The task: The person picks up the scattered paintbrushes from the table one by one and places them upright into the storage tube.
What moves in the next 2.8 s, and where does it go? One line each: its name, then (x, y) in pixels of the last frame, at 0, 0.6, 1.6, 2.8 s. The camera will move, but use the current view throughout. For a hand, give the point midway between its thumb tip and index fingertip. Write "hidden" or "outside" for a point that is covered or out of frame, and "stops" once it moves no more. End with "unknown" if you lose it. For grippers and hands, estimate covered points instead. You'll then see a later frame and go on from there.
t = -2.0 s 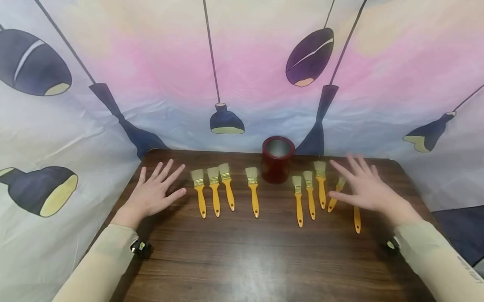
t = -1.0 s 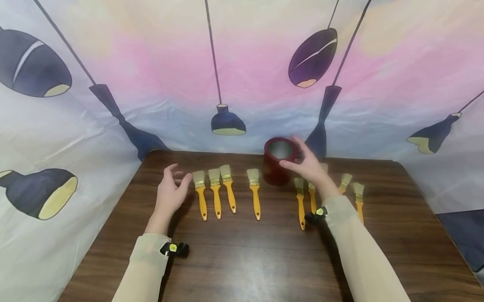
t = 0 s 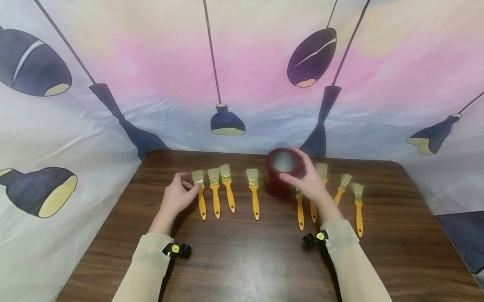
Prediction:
yellow-handled paintbrush: (200, 193) (201, 193) (196, 187) (260, 130)
left hand: (186, 180) (193, 187) (190, 186) (254, 127)

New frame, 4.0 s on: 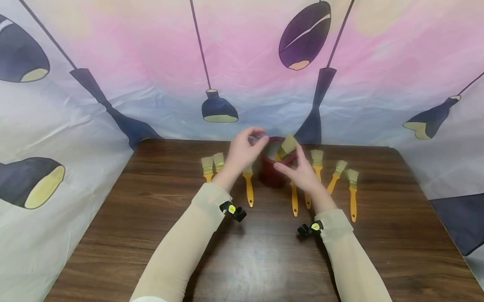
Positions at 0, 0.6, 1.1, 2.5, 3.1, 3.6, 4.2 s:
yellow-handled paintbrush: (209, 175) (209, 175) (209, 175) (193, 174) (189, 156) (212, 136) (259, 117)
left hand: (261, 134) (215, 145) (197, 166) (191, 173) (193, 154) (213, 138) (254, 115)

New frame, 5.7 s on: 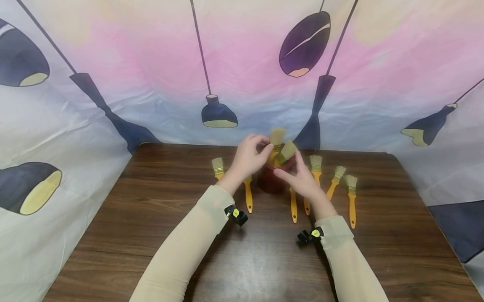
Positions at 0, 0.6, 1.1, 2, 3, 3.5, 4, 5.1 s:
yellow-handled paintbrush: (219, 174) (219, 174) (219, 174) (218, 179) (209, 177) (209, 175) (208, 161) (258, 121)
left hand: (266, 144) (261, 141) (226, 149) (211, 171) (206, 176) (206, 173) (206, 158) (257, 116)

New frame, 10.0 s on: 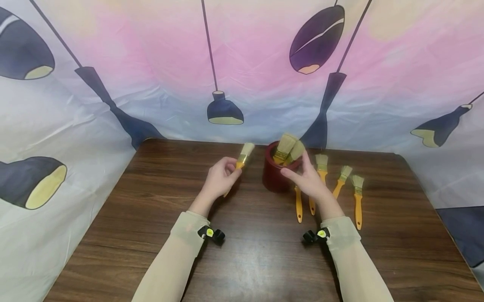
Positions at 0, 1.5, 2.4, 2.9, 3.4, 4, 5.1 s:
dark red storage tube: (281, 168) (281, 168) (281, 168) (278, 169) (265, 174) (260, 172) (258, 170)
yellow-handled paintbrush: (239, 167) (284, 138) (288, 154) (267, 158) stops
left hand: (233, 167) (276, 133) (268, 145) (252, 148) (249, 155) (253, 159) (250, 155)
right hand: (283, 156) (282, 156) (283, 155) (279, 157) (274, 161) (270, 163) (352, 189)

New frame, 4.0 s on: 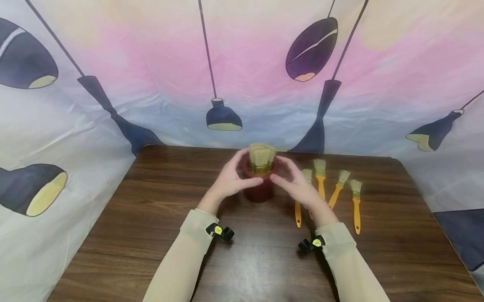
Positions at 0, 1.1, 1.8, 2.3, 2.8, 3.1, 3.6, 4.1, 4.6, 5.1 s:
yellow-handled paintbrush: (356, 204) (356, 204) (357, 203) (356, 183) (308, 140) (273, 135) (250, 156) (247, 159) (247, 161) (248, 163)
right hand: (268, 167) (350, 193) (351, 201) (349, 180) (300, 138) (267, 136) (244, 153) (240, 153) (244, 156) (296, 151)

